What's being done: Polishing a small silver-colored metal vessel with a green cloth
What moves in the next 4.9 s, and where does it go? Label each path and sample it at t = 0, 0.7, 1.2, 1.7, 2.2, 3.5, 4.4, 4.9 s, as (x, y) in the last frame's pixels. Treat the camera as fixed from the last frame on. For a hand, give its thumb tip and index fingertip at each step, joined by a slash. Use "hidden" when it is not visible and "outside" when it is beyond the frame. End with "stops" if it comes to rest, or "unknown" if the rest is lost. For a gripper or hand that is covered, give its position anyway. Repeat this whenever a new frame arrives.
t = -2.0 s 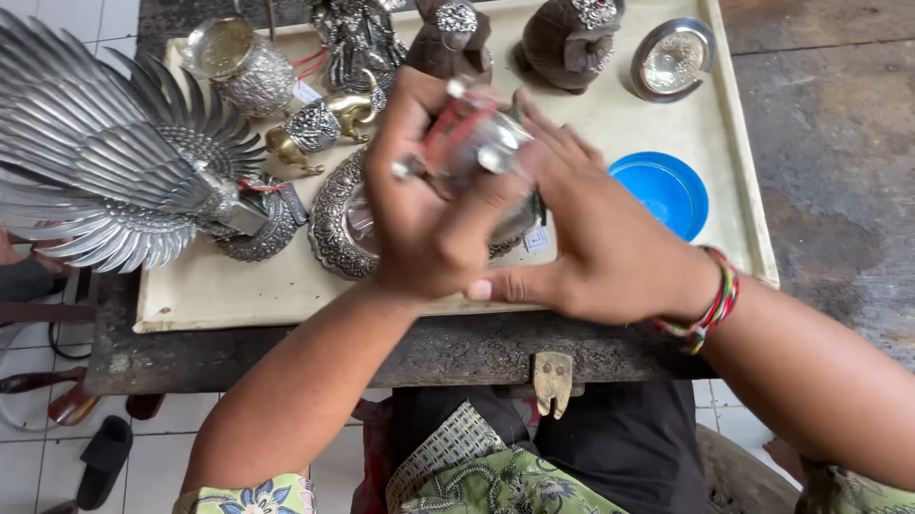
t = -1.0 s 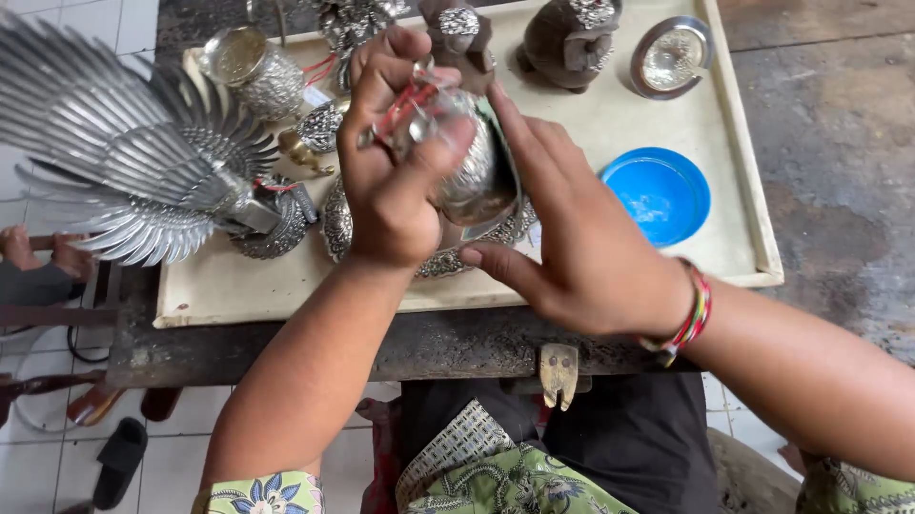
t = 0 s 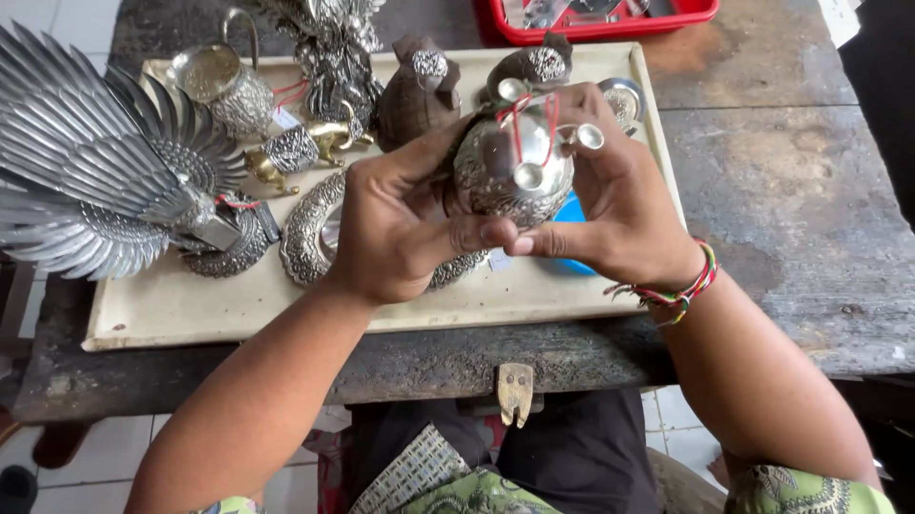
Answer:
small embossed silver footed jug: (515, 171) (545, 158) (578, 115) (607, 138) (575, 157) (578, 145) (606, 119) (604, 119)
green polishing cloth: (465, 136) (509, 87) (511, 84) (535, 194) (505, 138) (520, 162) (576, 173) (575, 162)
left hand: (505, 234)/(504, 130) (539, 223)/(491, 91) (570, 262)/(513, 123) (531, 188)/(514, 122) (514, 206)/(533, 108) (564, 281)/(515, 114) (628, 321)/(562, 148) (633, 313)/(573, 145)
right hand: (514, 246)/(514, 129) (524, 199)/(562, 93) (522, 154)/(595, 83) (581, 197)/(616, 51) (535, 197)/(610, 116) (567, 148)/(597, 94) (598, 96)/(625, 75) (597, 91)/(622, 79)

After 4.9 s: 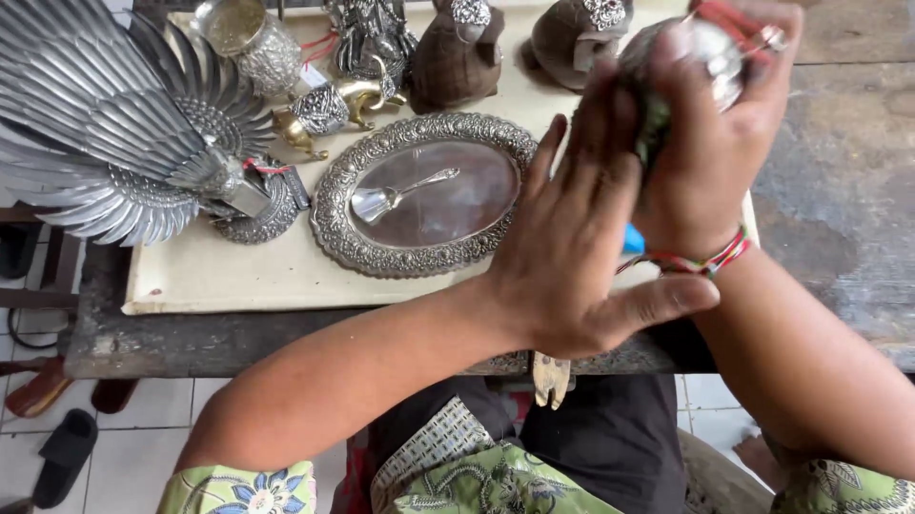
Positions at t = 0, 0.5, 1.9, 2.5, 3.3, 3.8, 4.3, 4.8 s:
small embossed silver footed jug: (682, 74) (643, 120) (571, 278) (568, 174) (515, 161) (498, 107) (495, 94) (489, 86)
green polishing cloth: (646, 126) (596, 71) (506, 222) (484, 169) (491, 127) (459, 92) (457, 103) (448, 97)
left hand: (704, 299)/(642, 106) (622, 189)/(585, 54) (542, 182)/(521, 226) (494, 163)/(531, 172) (495, 102)/(447, 170) (454, 78)/(475, 98) (454, 93)/(470, 98) (445, 89)/(469, 108)
right hand: (678, 40)/(710, 24) (594, 123)/(670, 68) (530, 308)/(547, 284) (552, 272)/(684, 109) (581, 171)/(592, 150) (637, 177)/(624, 186) (499, 253)/(505, 241) (681, 133)/(691, 130)

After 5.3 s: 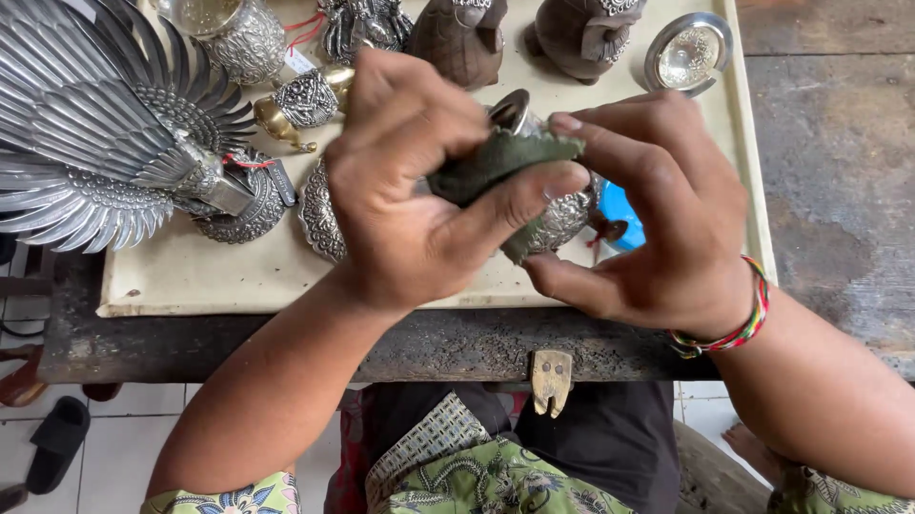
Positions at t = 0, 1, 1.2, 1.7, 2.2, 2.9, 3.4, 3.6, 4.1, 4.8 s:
small embossed silver footed jug: (543, 186) (588, 151) (554, 155) (531, 179) (559, 172) (554, 172) (558, 163) (592, 137) (610, 121) (548, 153)
green polishing cloth: (503, 174) (504, 158) (528, 178) (521, 142) (568, 210) (507, 147) (495, 133) (523, 169) (599, 114) (530, 134)
left hand: (570, 177)/(499, 167) (535, 179)/(454, 158) (566, 246)/(506, 192) (505, 109)/(484, 83) (576, 200)/(509, 69) (529, 120)/outside (521, 117)/(496, 14) (534, 144)/(516, 32) (613, 72)/outside (533, 122)/(500, 35)
right hand: (526, 246)/(568, 131) (567, 243)/(645, 120) (552, 244)/(586, 157) (527, 236)/(579, 171) (555, 219)/(583, 130) (545, 204)/(568, 130) (560, 214)/(553, 139) (574, 182)/(609, 106) (559, 173)/(614, 57) (531, 176)/(565, 76)

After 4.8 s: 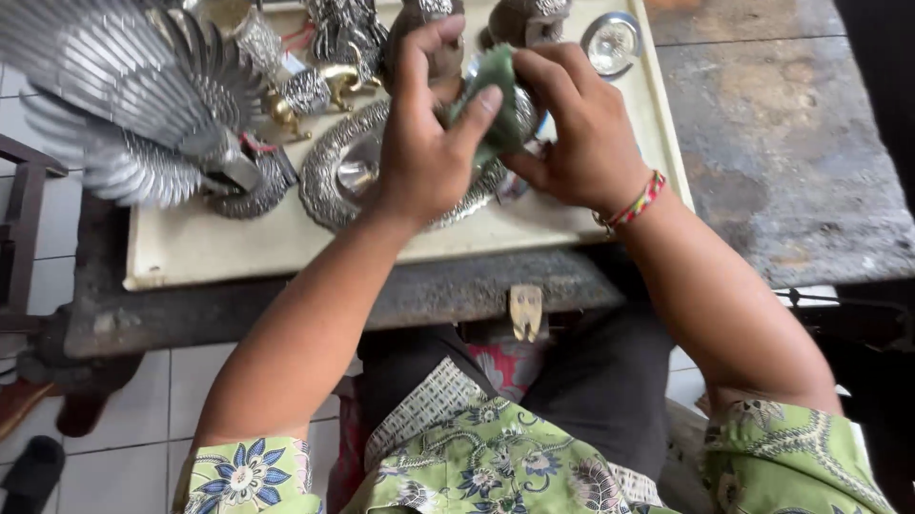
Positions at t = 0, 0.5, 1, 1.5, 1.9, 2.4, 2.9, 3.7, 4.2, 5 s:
small embossed silver footed jug: (508, 117) (488, 158) (485, 184) (488, 180) (497, 190) (511, 190) (513, 206) (488, 195) (484, 198) (480, 216)
green polishing cloth: (492, 103) (473, 151) (466, 175) (473, 192) (485, 197) (501, 194) (503, 204) (474, 184) (466, 187) (464, 206)
left hand: (492, 93)/(460, 28) (467, 138)/(471, 154) (459, 160)/(476, 168) (467, 166)/(475, 187) (501, 159)/(493, 202) (505, 152)/(499, 182) (496, 166)/(499, 189) (480, 155)/(462, 218) (473, 164)/(457, 205) (464, 180)/(478, 197)
right hand: (497, 140)/(513, 56) (492, 184)/(492, 114) (484, 187)/(483, 141) (494, 192)/(487, 126) (484, 215)/(501, 115) (489, 231)/(509, 154) (490, 251)/(515, 174) (488, 222)/(484, 157) (495, 208)/(480, 169) (486, 214)/(473, 190)

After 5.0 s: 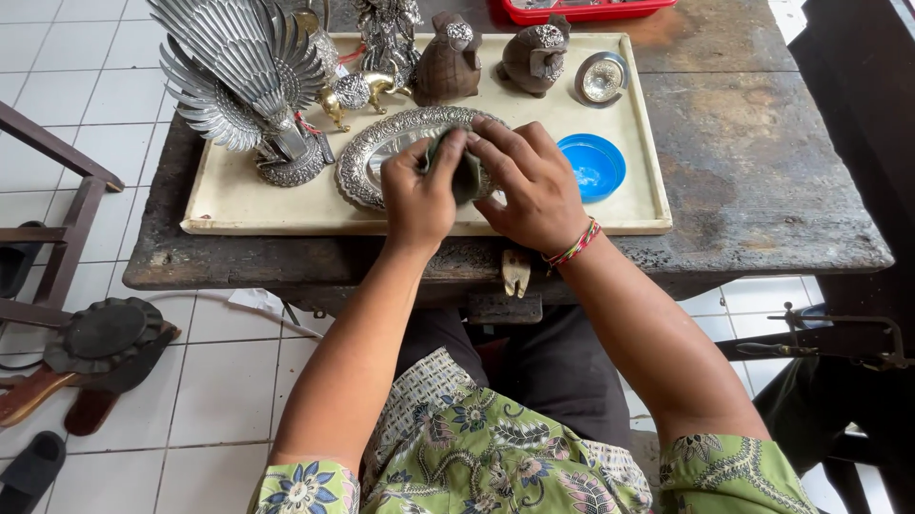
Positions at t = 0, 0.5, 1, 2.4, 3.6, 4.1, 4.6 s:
small embossed silver footed jug: (469, 168) (476, 163) (467, 161) (470, 143) (463, 152) (467, 151) (475, 151)
green polishing cloth: (457, 163) (466, 162) (455, 156) (447, 133) (443, 141) (447, 140) (440, 144)
left hand: (458, 136)/(470, 160) (457, 131)/(459, 161) (453, 132)/(452, 162) (454, 116)/(434, 147) (454, 120)/(436, 169) (455, 117)/(443, 162) (460, 124)/(443, 149)
right hand: (475, 170)/(463, 134) (544, 184)/(561, 120) (531, 125)/(504, 98) (468, 176)/(472, 110) (453, 182)/(461, 121) (454, 180)/(460, 124) (456, 176)/(468, 117)

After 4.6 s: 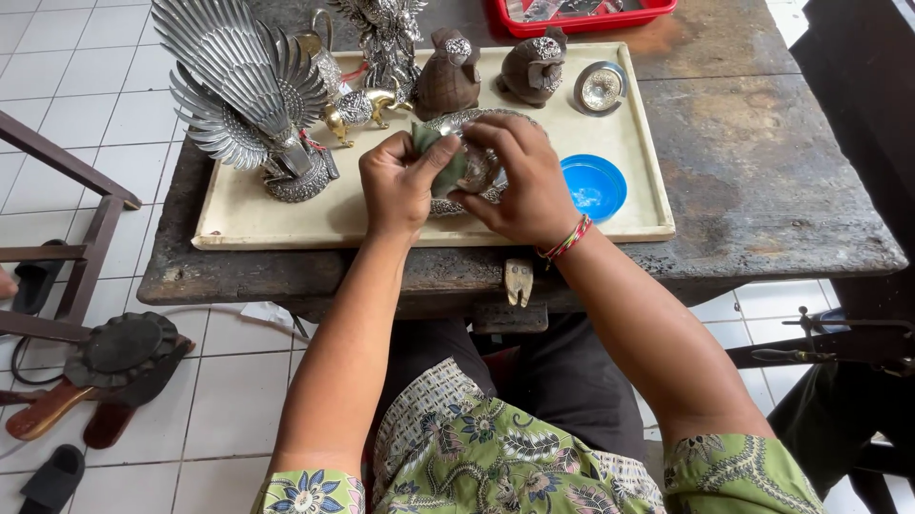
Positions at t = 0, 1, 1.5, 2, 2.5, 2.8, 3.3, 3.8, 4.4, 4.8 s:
green polishing cloth: (440, 157) (456, 145) (448, 148) (435, 150) (435, 149) (451, 144) (439, 148) (444, 149) (437, 149) (462, 145)
left hand: (460, 137)/(443, 162) (464, 140)/(469, 163) (455, 153)/(457, 161) (455, 149)/(455, 167) (457, 142)/(443, 177) (427, 147)/(440, 175) (452, 148)/(443, 183) (454, 147)/(445, 182) (460, 142)/(441, 178) (458, 142)/(468, 166)
right hand: (457, 188)/(466, 130) (465, 180)/(479, 117) (460, 184)/(479, 123) (446, 191)/(459, 142) (457, 185)/(466, 127) (466, 175)/(487, 112) (456, 192)/(457, 129) (458, 191)/(460, 134) (456, 188)/(459, 132) (469, 176)/(481, 118)

